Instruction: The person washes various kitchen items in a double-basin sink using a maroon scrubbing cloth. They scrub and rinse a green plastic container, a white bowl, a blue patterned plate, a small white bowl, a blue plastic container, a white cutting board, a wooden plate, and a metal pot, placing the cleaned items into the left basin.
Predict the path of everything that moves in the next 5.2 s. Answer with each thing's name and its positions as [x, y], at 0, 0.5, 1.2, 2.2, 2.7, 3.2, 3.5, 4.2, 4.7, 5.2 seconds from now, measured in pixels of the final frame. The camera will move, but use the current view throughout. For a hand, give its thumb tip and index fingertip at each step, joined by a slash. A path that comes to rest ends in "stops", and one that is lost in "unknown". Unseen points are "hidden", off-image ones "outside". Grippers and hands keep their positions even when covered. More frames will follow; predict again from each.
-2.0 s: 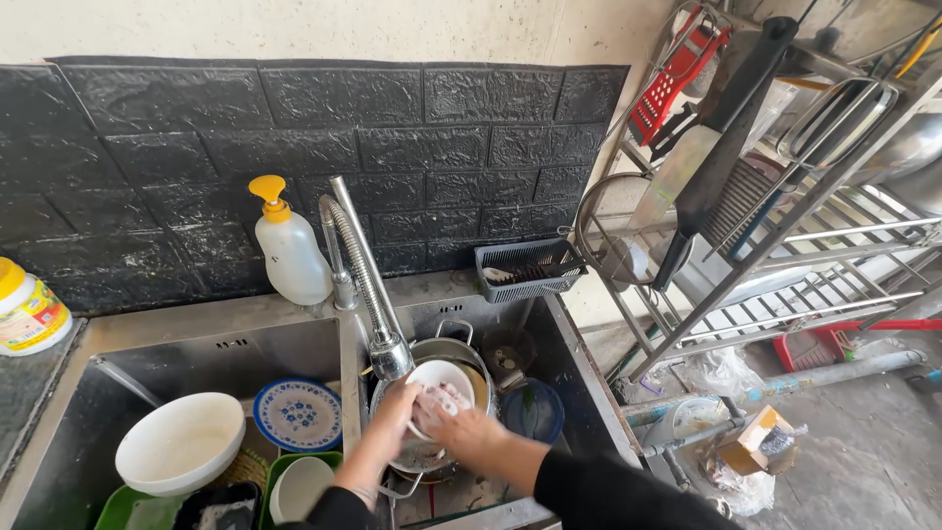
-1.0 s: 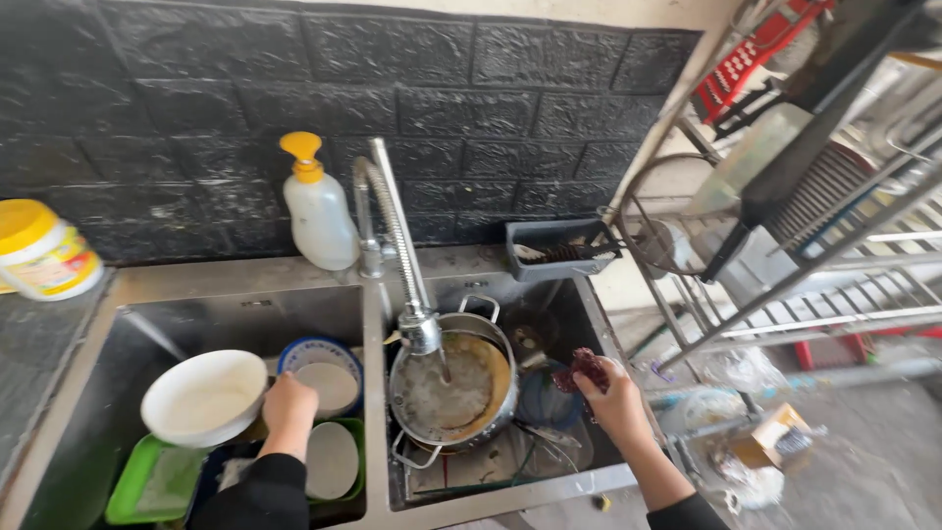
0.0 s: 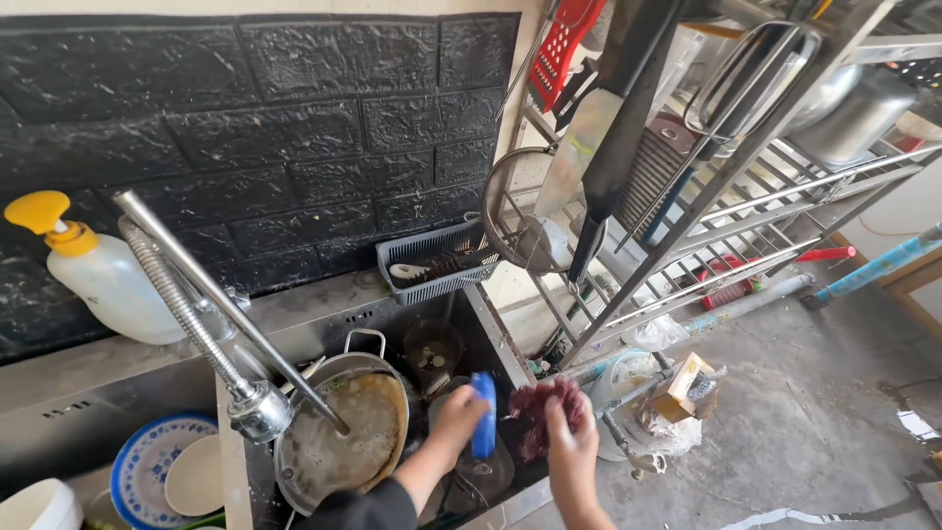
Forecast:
maroon scrubbing cloth: [546, 408] [408, 373] [392, 393] [443, 415] [406, 387] [430, 414] [413, 448] [388, 359] [373, 393] [365, 407]
round blue plastic container: [483, 414] [409, 401] [376, 406] [403, 385] [417, 445] [377, 380] [392, 392] [382, 408] [392, 393] [404, 399]
left hand: [486, 401]/[481, 404] [383, 379]/[391, 385] [334, 394]/[351, 389] [346, 371]/[377, 364] [376, 394]/[389, 418] [326, 390]/[366, 384] [373, 381]/[388, 383] [368, 399]/[373, 368] [320, 383]/[396, 388] [347, 386]/[386, 376]
right hand: [551, 401]/[552, 384] [412, 382]/[400, 374] [417, 421]/[409, 406] [430, 403]/[435, 396] [402, 381]/[418, 379] [431, 397]/[421, 401] [406, 456]/[399, 433] [389, 382]/[388, 367] [355, 450]/[340, 440] [362, 413]/[352, 396]

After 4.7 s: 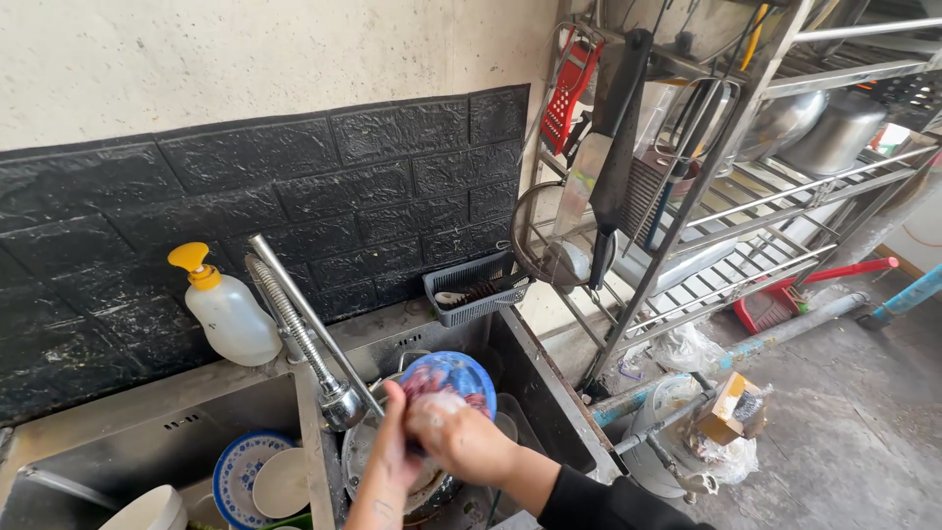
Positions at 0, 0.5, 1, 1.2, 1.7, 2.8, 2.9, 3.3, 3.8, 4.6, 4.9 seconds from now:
maroon scrubbing cloth: [433, 387] [428, 398] [446, 428] [453, 424] [472, 378] [431, 380] [434, 417] [442, 370] [459, 383] [469, 408] [455, 424]
round blue plastic container: [447, 390] [457, 396] [448, 415] [433, 425] [436, 412] [438, 392] [431, 391] [428, 407] [440, 417] [436, 436] [442, 407]
left hand: [390, 380]/[450, 389] [410, 385]/[440, 380] [418, 381]/[443, 391] [410, 386]/[426, 388] [415, 385]/[418, 375] [403, 389]/[401, 380] [397, 390]/[395, 382] [414, 396]/[420, 381] [419, 403]/[415, 392] [412, 398]/[414, 386] [405, 388]/[404, 373]
right hand: [421, 434]/[408, 427] [425, 403]/[416, 390] [455, 493]/[449, 492] [476, 465]/[469, 472] [465, 423]/[437, 388] [440, 399]/[430, 377] [434, 428]/[425, 407] [444, 389]/[446, 361] [460, 396]/[463, 379] [465, 444]/[459, 448] [444, 463]/[419, 454]

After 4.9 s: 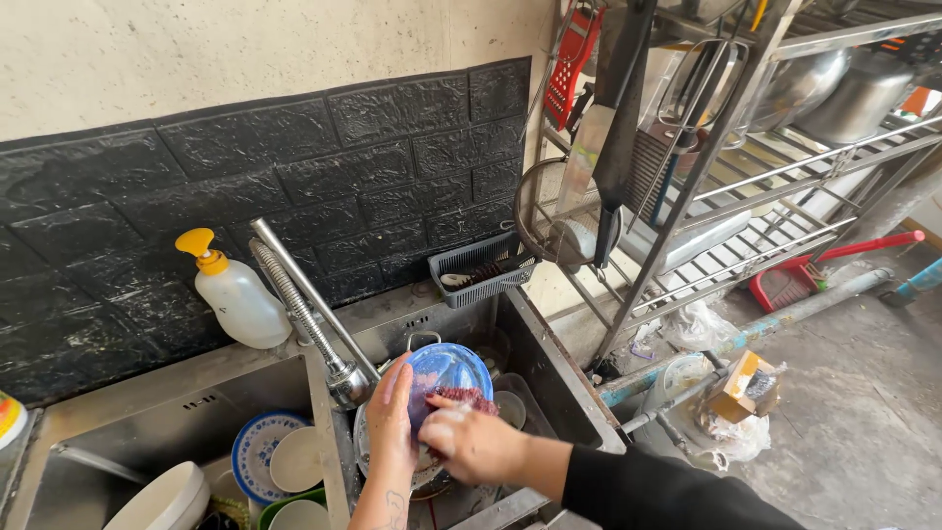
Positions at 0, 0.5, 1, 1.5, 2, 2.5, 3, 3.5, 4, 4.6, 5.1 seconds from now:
maroon scrubbing cloth: [459, 403] [417, 353] [440, 403] [475, 381] [479, 357] [471, 349] [484, 322] [456, 404] [453, 356] [459, 347] [475, 374]
round blue plastic container: [446, 387] [435, 387] [439, 390] [436, 386] [434, 386] [445, 382] [455, 377] [473, 373] [452, 384] [423, 368] [214, 495]
left hand: [408, 369]/[408, 354] [395, 368]/[398, 355] [411, 362]/[413, 349] [408, 358]/[406, 346] [413, 367]/[412, 352] [402, 358]/[446, 360] [424, 357]/[441, 344] [441, 359]/[460, 348] [425, 367]/[438, 352] [413, 380]/[413, 365] [180, 501]/[175, 504]
right hand: [449, 441]/[424, 433] [430, 396]/[412, 368] [456, 440]/[431, 452] [477, 420]/[456, 416] [501, 363]/[488, 347] [483, 396]/[476, 365] [479, 340]/[483, 315] [458, 444]/[451, 431] [448, 381]/[443, 358] [450, 358]/[454, 336] [481, 352]/[480, 345]

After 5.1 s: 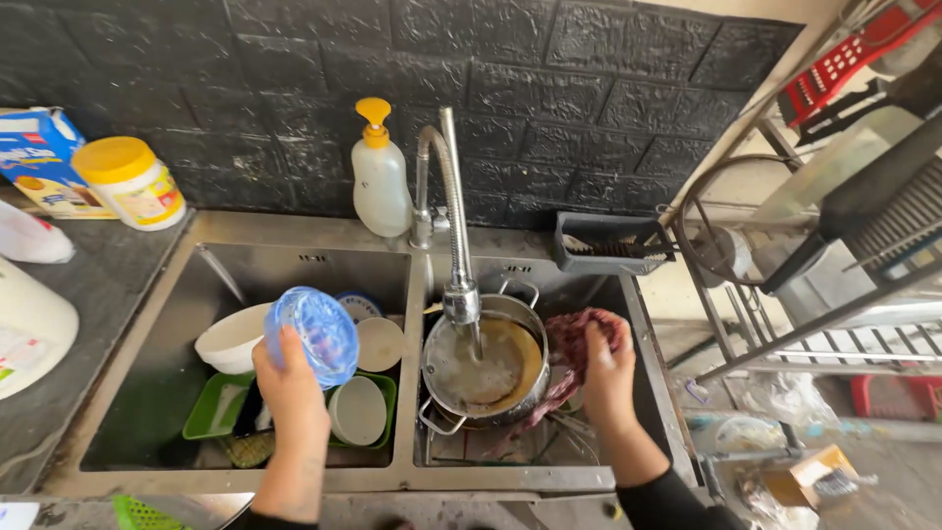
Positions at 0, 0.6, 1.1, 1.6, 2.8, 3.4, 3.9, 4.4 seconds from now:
maroon scrubbing cloth: [577, 342] [697, 344] [711, 351] [607, 302] [592, 320] [626, 278] [554, 349] [534, 359]
round blue plastic container: [313, 337] [372, 315] stops
tiny white cup-like bowl: [564, 383] [564, 383] [552, 375] hidden [548, 356] [548, 373] [544, 368] [523, 372]
left hand: [295, 330]/[286, 330] [573, 406]/[574, 408] [576, 399]/[571, 401] [582, 357]/[577, 344] [534, 340]/[538, 334] [522, 337]/[543, 343] [520, 325]/[543, 333] [551, 329]/[551, 348]
right hand: [592, 324]/[592, 316] [777, 299]/[758, 310] [734, 357]/[777, 314] [592, 327]/[586, 334] [576, 307]/[585, 311] [683, 204]/[658, 225] [558, 301]/[568, 323] [545, 395]/[518, 381]

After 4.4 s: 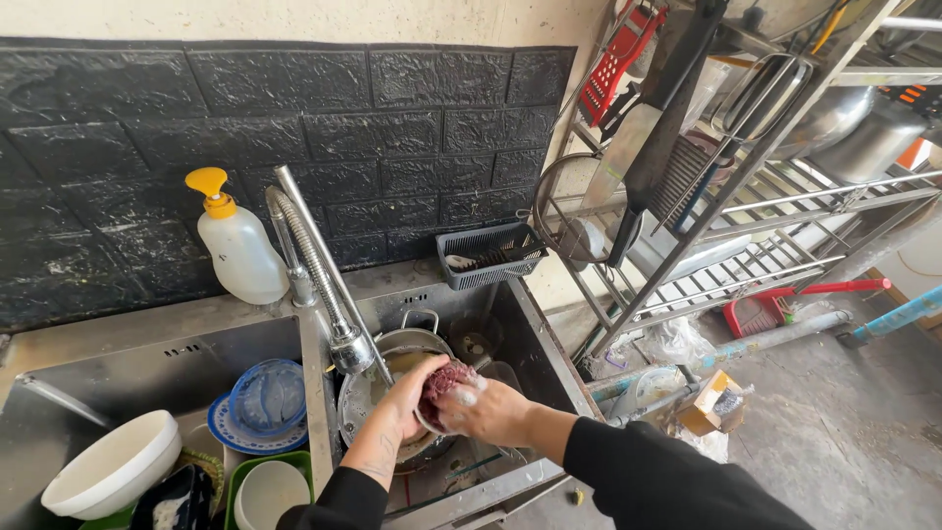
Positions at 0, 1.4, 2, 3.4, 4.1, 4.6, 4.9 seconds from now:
maroon scrubbing cloth: [447, 387] [448, 367] [569, 388] [554, 401] [463, 367] [455, 369] [465, 382]
tiny white cup-like bowl: [436, 405] [306, 430] hidden [287, 471] stops
teal chopstick: hidden [425, 500] [425, 500] [481, 466] [495, 348] [466, 322] [413, 429]
left hand: [450, 354]/[457, 373] [293, 435]/[306, 395] [310, 426]/[322, 417] [455, 465]/[458, 466] [463, 407]/[462, 412] [437, 415]/[445, 420] [398, 402]/[428, 433]
right hand: [467, 418]/[437, 414] [437, 395]/[439, 370] [557, 386]/[564, 382] [541, 415]/[555, 397] [469, 370]/[463, 363] [456, 348]/[452, 347] [459, 406]/[434, 398]

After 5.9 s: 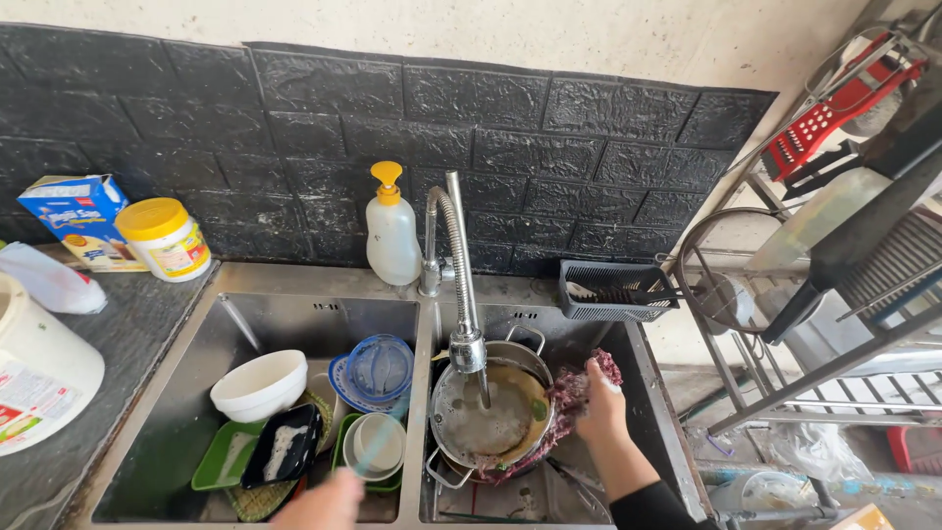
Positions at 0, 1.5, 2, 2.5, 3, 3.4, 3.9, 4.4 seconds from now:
maroon scrubbing cloth: [575, 392] [645, 474] [623, 336] [506, 359] [539, 337] [538, 376] [589, 363] [529, 396]
small white cutting board: hidden [524, 400] [508, 400] [529, 384] [516, 375] [511, 383] [522, 396] [511, 400]
left hand: [364, 489]/[355, 498] [502, 428]/[514, 409] [497, 389]/[517, 394] [479, 373]/[517, 377] [483, 371]/[521, 370] [489, 356]/[523, 381] [507, 375]/[514, 357] [489, 377]/[500, 360]
right hand: [584, 363]/[584, 370] [658, 439]/[653, 447] [668, 289]/[652, 303] [493, 396]/[494, 367] [523, 358]/[519, 330] [532, 390]/[533, 364] [613, 318]/[600, 329] [544, 383]/[539, 355]

